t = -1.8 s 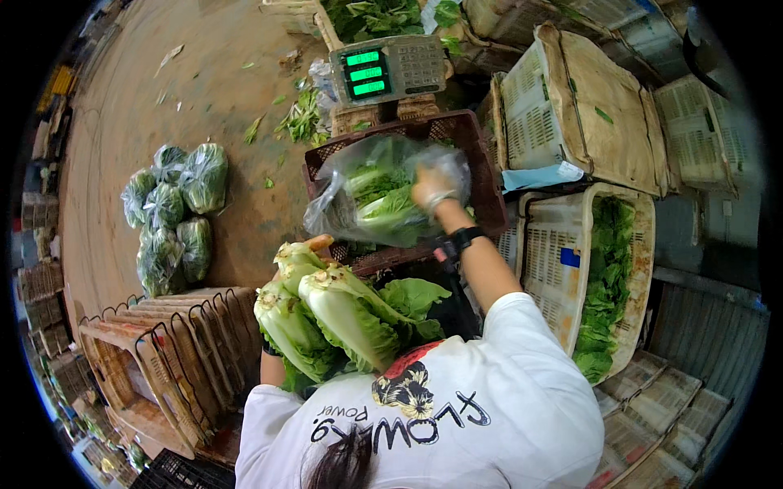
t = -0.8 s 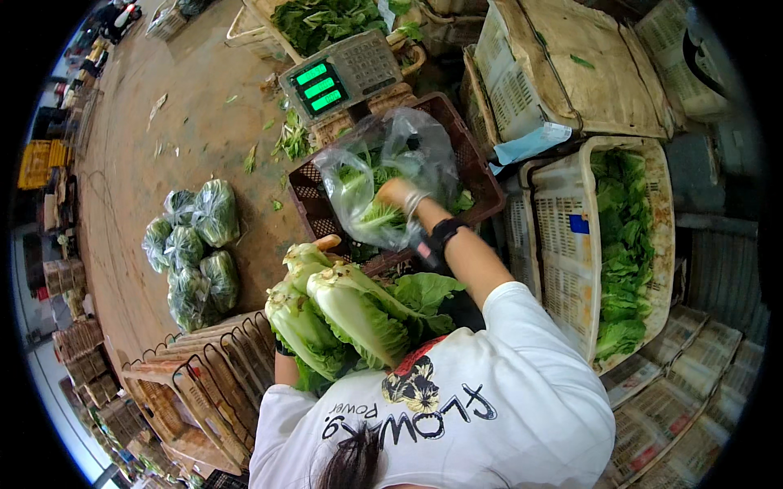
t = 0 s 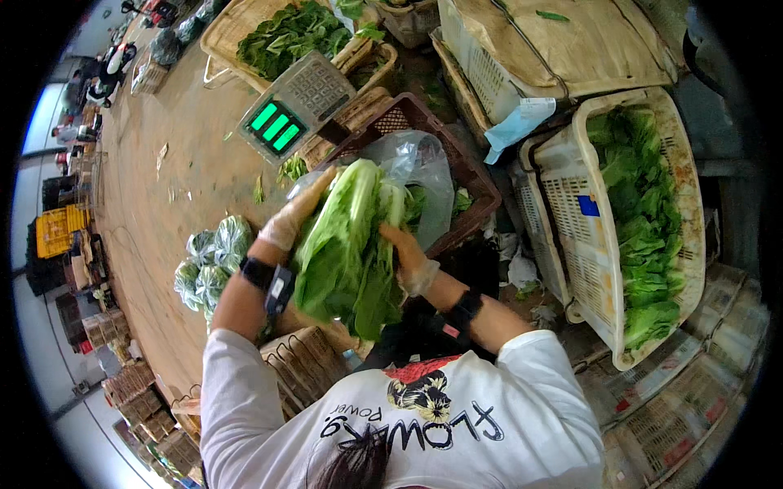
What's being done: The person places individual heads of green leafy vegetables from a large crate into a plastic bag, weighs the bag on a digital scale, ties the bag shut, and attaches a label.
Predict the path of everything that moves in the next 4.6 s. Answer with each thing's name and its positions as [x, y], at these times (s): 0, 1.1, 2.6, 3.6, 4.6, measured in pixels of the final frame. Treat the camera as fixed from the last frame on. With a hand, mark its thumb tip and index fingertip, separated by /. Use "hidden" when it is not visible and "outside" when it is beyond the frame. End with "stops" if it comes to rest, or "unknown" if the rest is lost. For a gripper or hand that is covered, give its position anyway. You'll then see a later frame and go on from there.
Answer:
clear plastic bag: [414, 181] [386, 195] [375, 197] [370, 200] [340, 218]
bunch of lettuce heads: [350, 244] [381, 199] [361, 195] [365, 196] [374, 212]
left hand: [334, 180]/[355, 187] [412, 208]/[392, 162] [457, 203]/[457, 160] [402, 239]/[398, 239] [318, 296]/[316, 298]
right hand: [383, 231]/[372, 226] [422, 196]/[436, 193] [449, 133]/[433, 134] [391, 217]/[370, 185] [376, 198]/[370, 182]

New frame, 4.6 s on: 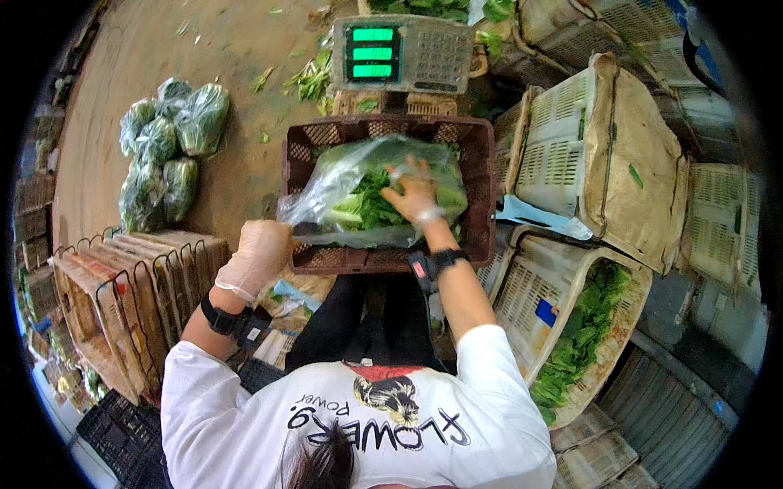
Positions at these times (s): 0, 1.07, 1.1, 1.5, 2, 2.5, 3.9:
clear plastic bag: [377, 193] [461, 239] [463, 248] [558, 300] stops
bunch of lettuce heads: [385, 196] [404, 175] stops
bunch of lettuce heads: hidden [550, 363] [550, 363] [550, 363] [539, 361] [540, 369] [555, 386]
left hand: [290, 246]/[284, 246] [342, 160]/[348, 142] [319, 166]/[331, 146] [377, 204]/[381, 180] [529, 351]/[532, 330] [522, 359]/[519, 336] [557, 385]/[552, 357]
right hand: [398, 186]/[401, 167] [519, 138]/[496, 134] [519, 137]/[497, 135] [501, 192]/[506, 179] [502, 366]/[494, 365] [508, 396]/[498, 398] [521, 386]/[537, 383]

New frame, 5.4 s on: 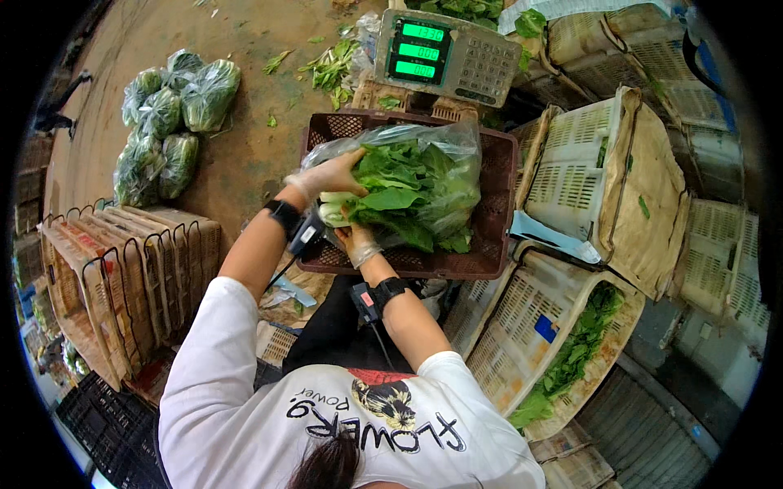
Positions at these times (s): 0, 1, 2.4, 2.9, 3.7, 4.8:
clear plastic bag: [410, 183] [390, 189] [385, 203] [399, 203] [473, 261] [562, 299]
bunch of lettuce heads: [391, 193] [394, 185] [373, 186] [390, 190] [407, 175] hidden
bunch of lettuce heads: hidden hidden hidden hidden [532, 422] [509, 399]
left hand: [360, 196]/[358, 151] [365, 209]/[368, 156] [271, 151]/[285, 172] [300, 176]/[301, 162] [388, 205]/[406, 179] [490, 394]/[480, 391]
right hand: [345, 206]/[345, 208] [487, 162]/[475, 144] [376, 203]/[351, 182] [405, 241]/[419, 209] [523, 197]/[506, 194] [483, 391]/[468, 399]

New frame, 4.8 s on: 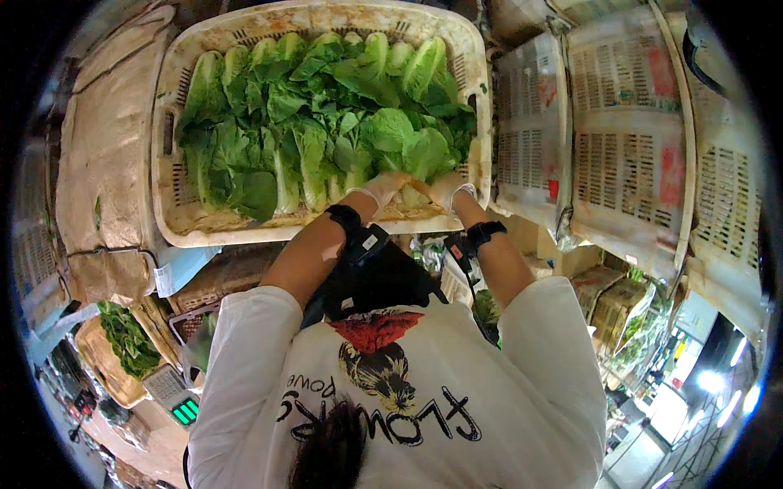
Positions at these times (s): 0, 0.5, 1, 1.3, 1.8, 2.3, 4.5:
clear plastic bag: [203, 340] [203, 340] [203, 340] [203, 340] [203, 340] [203, 340] [232, 411]
bunch of lettuce heads: [414, 153] [411, 152] [409, 140] [450, 133] [147, 383] [241, 373] [240, 353]
left hand: [413, 179]/[415, 187] [415, 175]/[407, 185] [421, 157]/[430, 173] [462, 192]/[438, 170] [224, 345]/[200, 336] [229, 336]/[232, 331] [286, 373]/[286, 369]
right hand: [413, 186]/[438, 184] [422, 176]/[434, 174] [435, 181]/[435, 157] [435, 178]/[437, 155] [197, 343]/[160, 330] [214, 339]/[215, 339] [179, 320]/[191, 334]

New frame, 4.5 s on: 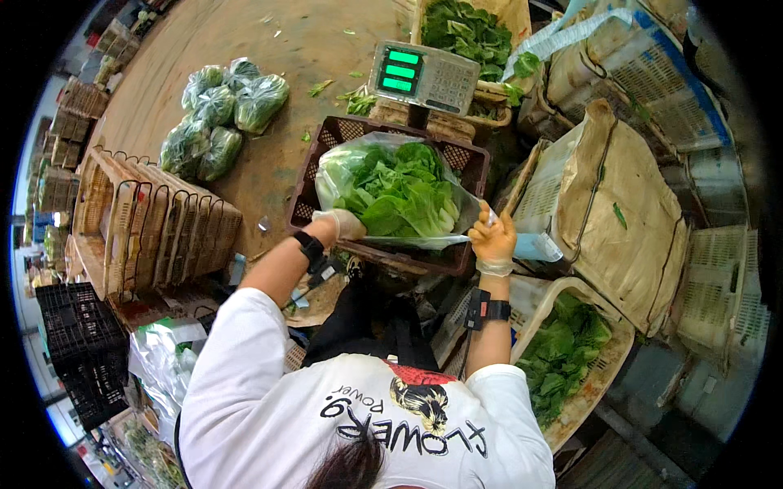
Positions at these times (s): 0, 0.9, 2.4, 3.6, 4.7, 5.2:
clear plastic bag: [391, 191] [387, 188] [379, 191] [383, 194] [376, 195] [372, 192]
bunch of lettuce heads: [401, 196] [389, 195] [378, 190] stops
left hand: [351, 233]/[349, 228] [342, 152]/[344, 147] [323, 208]/[329, 198] [336, 186]/[330, 187] [295, 167]/[296, 169] [255, 202]/[263, 209]
right hand: [505, 208]/[480, 199] [383, 199]/[390, 182] [452, 271]/[449, 265] [404, 239]/[423, 235] [334, 191]/[341, 163] [315, 234]/[323, 237]

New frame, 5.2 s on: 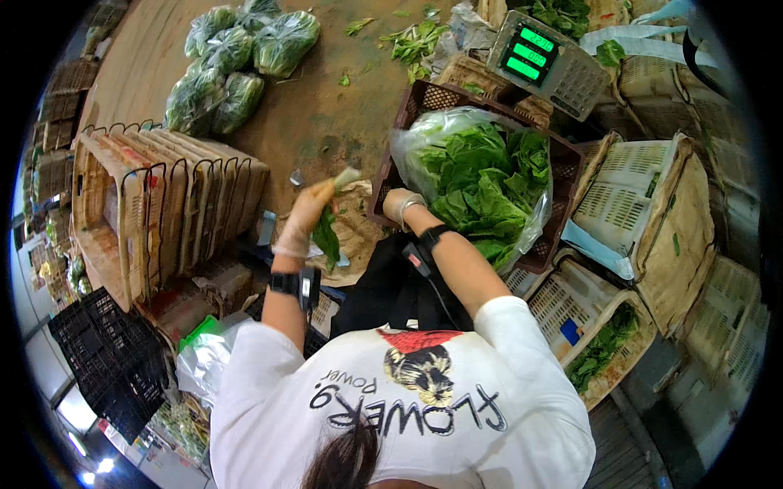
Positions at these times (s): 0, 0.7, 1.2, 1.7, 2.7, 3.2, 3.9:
clear plastic bag: [472, 183] [472, 183] [478, 180] [492, 190] [501, 201] [583, 260] [483, 184]
loose lettuce leaf: [328, 220] [365, 232] [548, 35] hidden hidden hidden hidden
single lettuce head: hidden hidden hidden [565, 259] [519, 268] [624, 389] [629, 374]
left hand: [335, 185]/[342, 191] [359, 204]/[373, 206] [535, 38]/[540, 29] [520, 252]/[518, 248] [516, 231]/[513, 212] [560, 343]/[592, 300] [508, 234]/[500, 226]
right hand: [393, 213]/[401, 216] [386, 231]/[389, 215] [505, 246]/[513, 234] [561, 263]/[548, 254] [538, 257]/[526, 249] [539, 345]/[581, 289] [609, 356]/[628, 352]

